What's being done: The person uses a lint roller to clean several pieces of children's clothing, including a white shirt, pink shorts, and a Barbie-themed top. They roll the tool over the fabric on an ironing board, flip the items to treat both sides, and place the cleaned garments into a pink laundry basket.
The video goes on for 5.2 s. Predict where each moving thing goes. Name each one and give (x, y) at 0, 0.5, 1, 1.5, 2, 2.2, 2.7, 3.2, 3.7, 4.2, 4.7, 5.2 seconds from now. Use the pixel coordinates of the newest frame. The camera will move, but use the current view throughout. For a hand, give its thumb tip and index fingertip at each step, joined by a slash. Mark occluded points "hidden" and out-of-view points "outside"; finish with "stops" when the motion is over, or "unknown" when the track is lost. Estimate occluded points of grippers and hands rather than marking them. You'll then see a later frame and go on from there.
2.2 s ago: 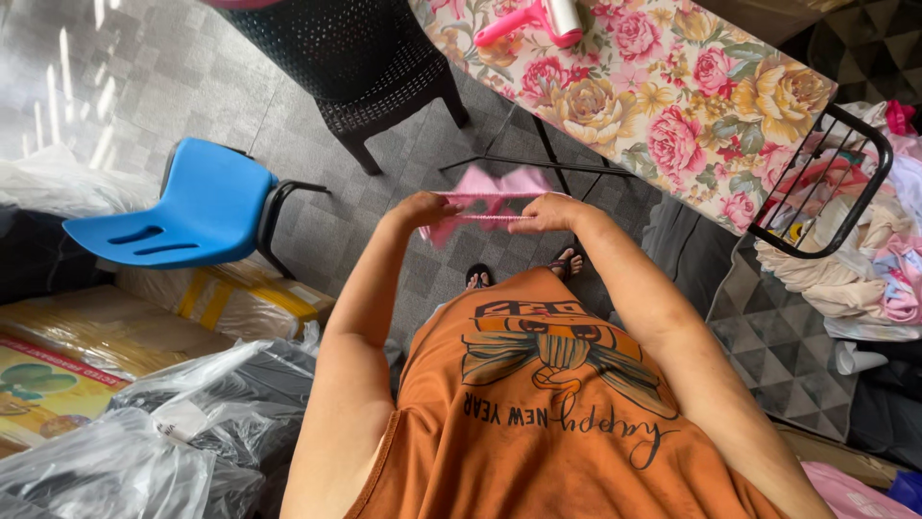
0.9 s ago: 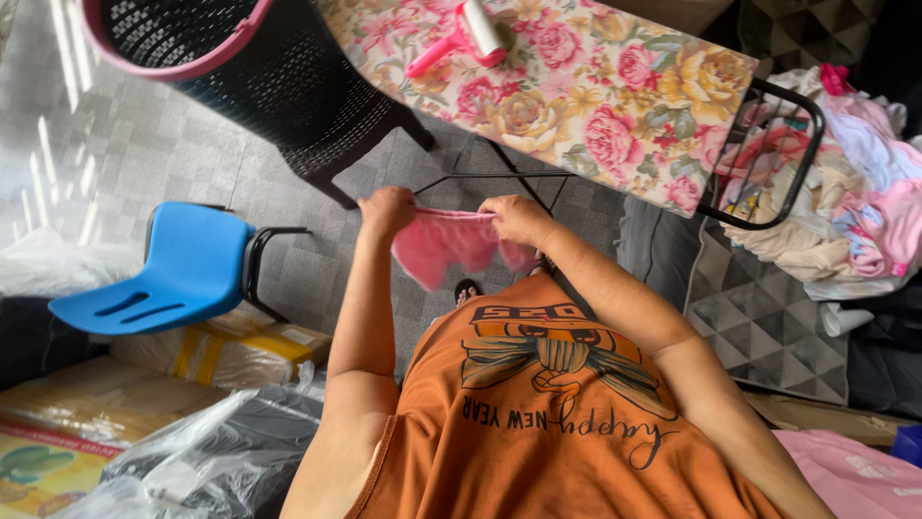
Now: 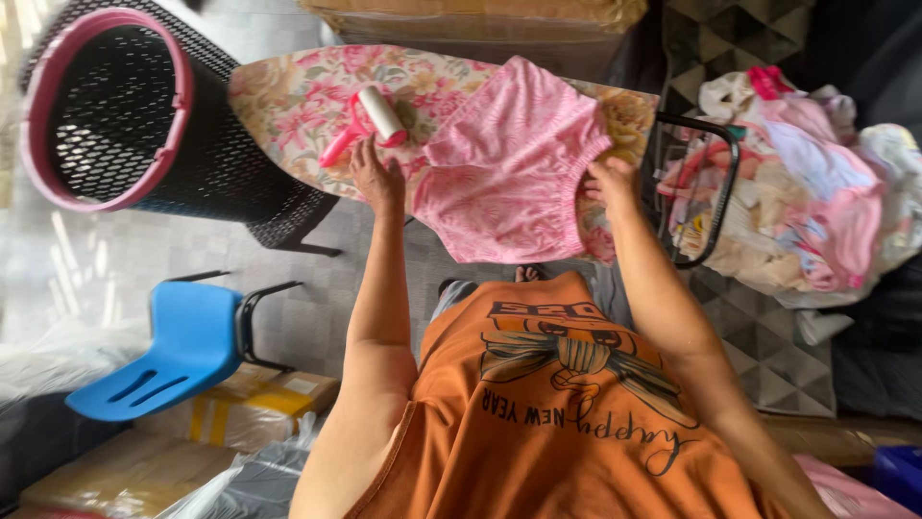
pink patterned shorts: (511, 161) (535, 164) (546, 166) (550, 169) (546, 173) (547, 186) (545, 184) (545, 178) (544, 171) (563, 143) (562, 145) (550, 144)
pink lint roller: (366, 123) (366, 123) (366, 123) (393, 125) (449, 104) (577, 142) (554, 113) (437, 135) (398, 132) stops
left hand: (391, 164)/(375, 137) (469, 136)/(464, 130) (477, 122)/(466, 122) (434, 113)/(412, 97) (436, 141)/(428, 125) (560, 150)/(544, 145) (533, 117)/(520, 116) (419, 140)/(416, 141) (476, 152)/(461, 124) (518, 61)/(500, 36) (513, 104)/(519, 100) (421, 107)/(407, 89)
right hand: (592, 164)/(602, 158) (603, 144)/(618, 151) (623, 152)/(644, 154) (625, 159)/(675, 139) (616, 186)/(623, 157) (615, 202)/(637, 164) (605, 200)/(638, 161) (598, 200)/(633, 160) (604, 192)/(615, 168) (625, 134)/(665, 106) (595, 178)/(619, 168) (597, 180)/(620, 160)

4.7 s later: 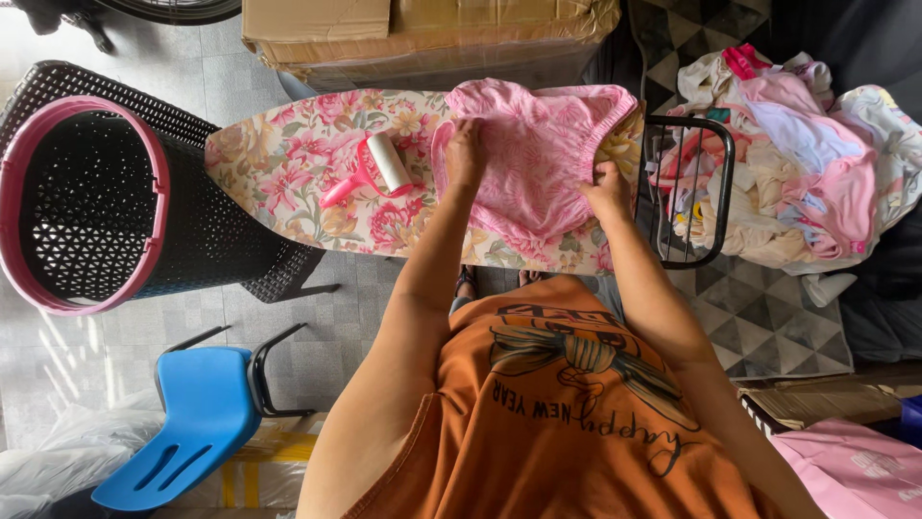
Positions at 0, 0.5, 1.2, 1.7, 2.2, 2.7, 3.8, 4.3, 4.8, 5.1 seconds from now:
pink patterned shorts: (536, 159) (521, 162) (523, 163) (536, 151) (515, 155) (524, 162) (516, 153) (476, 235) (443, 260) (474, 177)
pink lint roller: (372, 170) (366, 172) (378, 169) (504, 186) (520, 161) (525, 150) (351, 176) stops
left hand: (481, 126)/(486, 121) (389, 146)/(372, 132) (374, 196)/(367, 178) (491, 191)/(485, 194) (506, 165)/(501, 167) (515, 152)/(503, 155) (464, 206)/(464, 196) (423, 297)/(422, 289) (380, 268)/(381, 241) (407, 148)/(385, 136)
right hand: (574, 185)/(596, 171) (574, 191)/(594, 168) (529, 216)/(537, 201) (596, 210)/(609, 204) (576, 172)/(572, 150) (578, 182)/(576, 159) (536, 211)/(543, 198) (476, 284)/(465, 284) (481, 223)/(450, 237) (553, 156)/(521, 156)

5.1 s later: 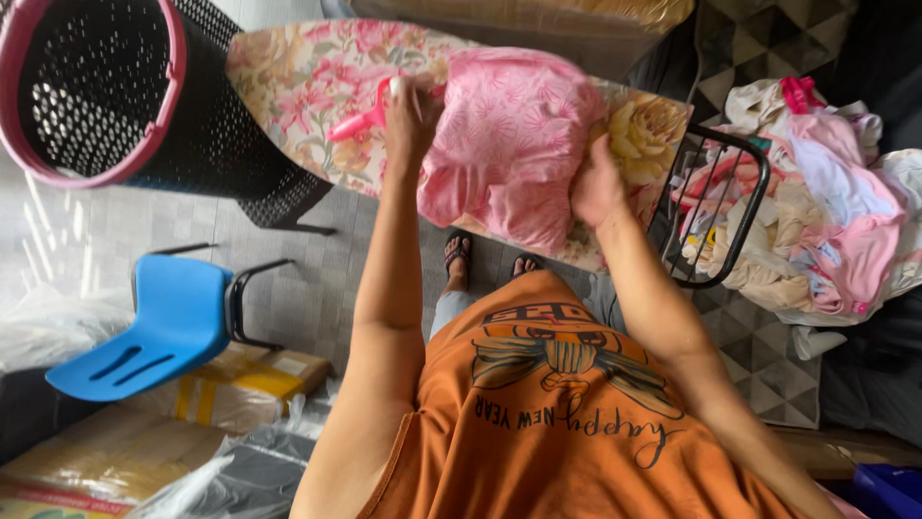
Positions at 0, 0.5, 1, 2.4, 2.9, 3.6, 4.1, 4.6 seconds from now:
pink patterned shorts: (507, 141) (511, 128) (515, 144) (561, 168) (549, 157) (554, 150) (565, 135) (561, 126)
pink lint roller: (375, 114) (375, 114) (375, 114) (558, 115) (473, 119) (390, 121) (399, 113) (399, 113)
left hand: (444, 95)/(425, 77) (477, 185)/(450, 156) (381, 148)/(374, 155) (538, 112)/(537, 112) (453, 122)/(452, 125) (403, 97)/(396, 89) (496, 107)/(489, 104) (478, 138)/(458, 130)
right hand: (596, 137)/(560, 131) (549, 187)/(543, 174) (578, 171)/(583, 172) (603, 179)/(638, 126) (610, 176)/(628, 122) (614, 164)/(625, 129) (619, 157)/(632, 105) (625, 149)/(631, 136)

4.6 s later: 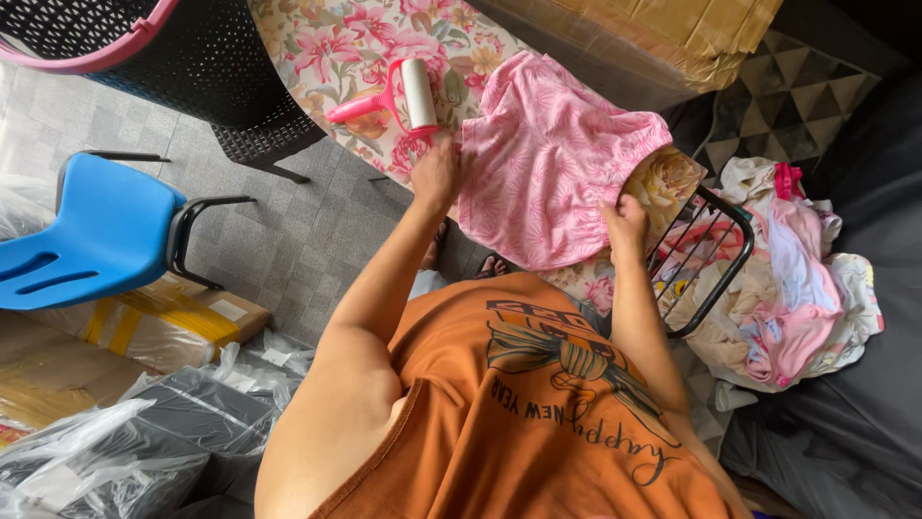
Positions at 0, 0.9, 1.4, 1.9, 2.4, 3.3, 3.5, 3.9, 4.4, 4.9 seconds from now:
pink patterned shorts: (550, 161) (541, 144) (548, 141) (543, 160) (536, 168) (537, 155) (538, 149) (539, 147) (549, 155) (541, 150)
pink lint roller: (398, 99) (398, 99) (398, 99) (418, 102) (557, 171) (474, 174) (499, 178) (448, 191) (547, 152) (406, 70)
left hand: (470, 148)/(453, 133) (486, 84)/(493, 57) (489, 221)/(492, 214) (394, 115)/(381, 94) (537, 164)/(527, 161) (453, 171)/(442, 168) (478, 176)/(469, 176) (424, 188)/(422, 181) (534, 146)/(524, 143) (389, 76)/(383, 72)
right hand: (600, 202)/(609, 191) (589, 168)/(619, 160) (594, 197)/(607, 198) (591, 189)/(592, 169) (602, 201)/(599, 172) (589, 202)/(598, 169) (589, 199)/(599, 167) (591, 201)/(604, 170) (589, 202)/(609, 202) (576, 201)/(596, 173)

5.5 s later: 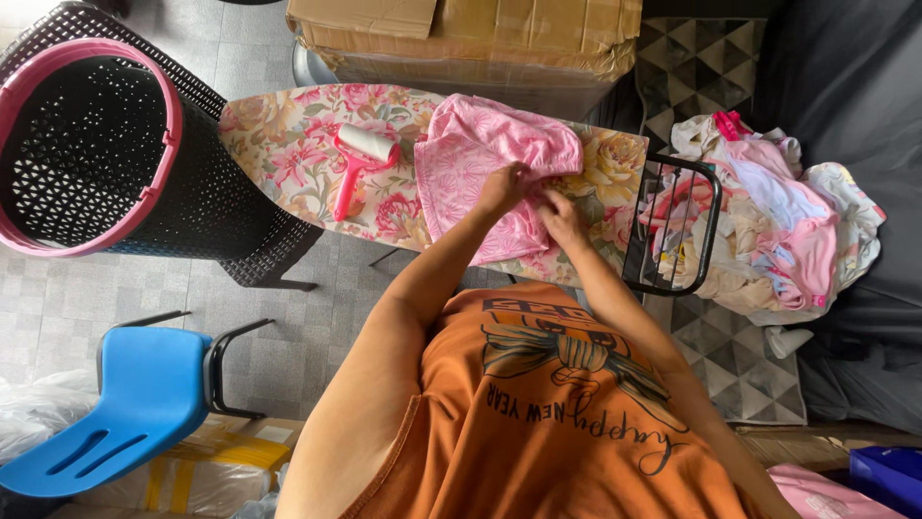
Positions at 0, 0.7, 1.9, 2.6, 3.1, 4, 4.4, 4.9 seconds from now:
pink patterned shorts: (490, 170) (456, 187) (397, 363) (530, 182) (526, 240) (523, 254) (540, 153) (515, 218)
left hand: (531, 184)/(532, 173) (469, 236)/(464, 219) (325, 402)/(304, 383) (406, 170)/(427, 152) (473, 307)/(475, 298) (452, 210)/(454, 208) (437, 131)/(443, 112) (437, 254)/(443, 247)
right hand: (535, 203)/(537, 191) (461, 225)/(457, 224) (455, 307)/(427, 287) (652, 149)/(627, 115) (570, 317)/(574, 286) (587, 207)/(592, 199) (655, 138)/(660, 126) (584, 266)/(579, 270)

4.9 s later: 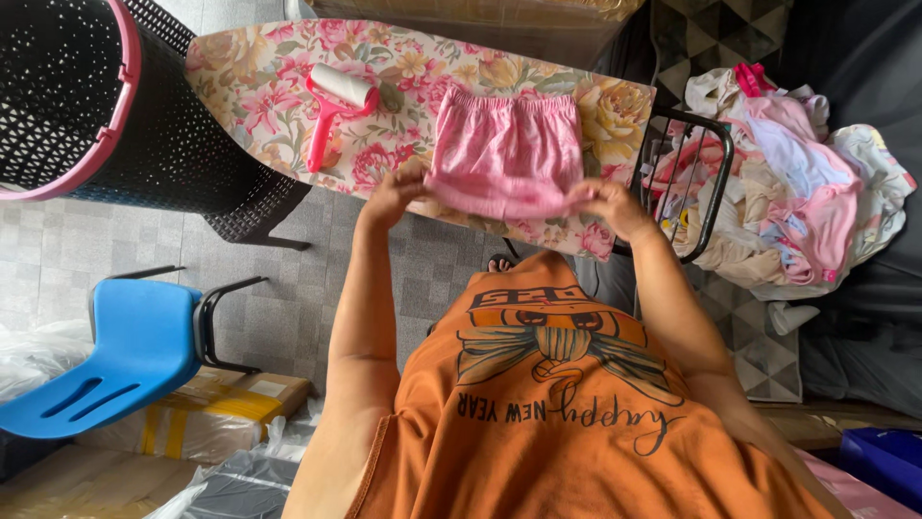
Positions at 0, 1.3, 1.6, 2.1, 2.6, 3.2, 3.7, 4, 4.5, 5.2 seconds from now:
pink patterned shorts: (507, 153) (507, 155) (510, 161) (478, 155) (469, 154) (472, 178) (257, 190) (91, 141) (39, 111) (143, 156)
left hand: (426, 189)/(433, 183) (489, 166)/(472, 129) (515, 168)/(507, 149) (432, 132)/(470, 149) (425, 175)/(418, 164) (456, 189)/(438, 156) (240, 203)/(232, 162) (51, 164)/(51, 138) (15, 136)/(6, 115) (99, 128)/(94, 121)
right hand: (574, 205)/(569, 209) (539, 158)/(550, 123) (566, 184)/(591, 172) (477, 160)/(488, 145) (450, 192)/(454, 147) (487, 162)/(510, 132) (273, 183)/(261, 174) (110, 144)/(108, 131) (37, 83)/(42, 81) (136, 129)/(141, 136)

